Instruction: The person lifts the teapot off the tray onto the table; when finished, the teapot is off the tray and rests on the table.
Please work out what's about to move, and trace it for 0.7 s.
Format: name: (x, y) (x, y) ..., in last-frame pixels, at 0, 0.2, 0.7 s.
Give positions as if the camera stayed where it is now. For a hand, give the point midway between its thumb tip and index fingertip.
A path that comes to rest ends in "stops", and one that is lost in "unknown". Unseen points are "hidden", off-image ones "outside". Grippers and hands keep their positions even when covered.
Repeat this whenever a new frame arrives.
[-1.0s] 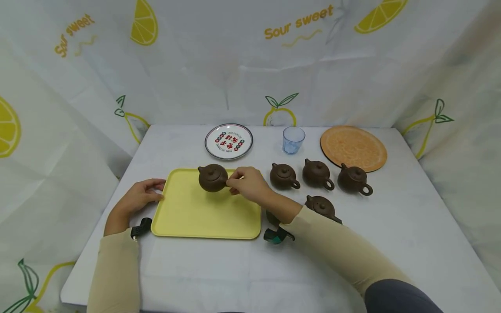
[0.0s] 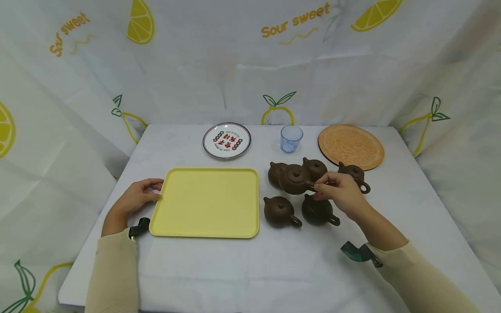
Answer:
brown clay teapot: (294, 179) (311, 183) (351, 199)
right hand: (323, 187) (340, 193) (382, 210)

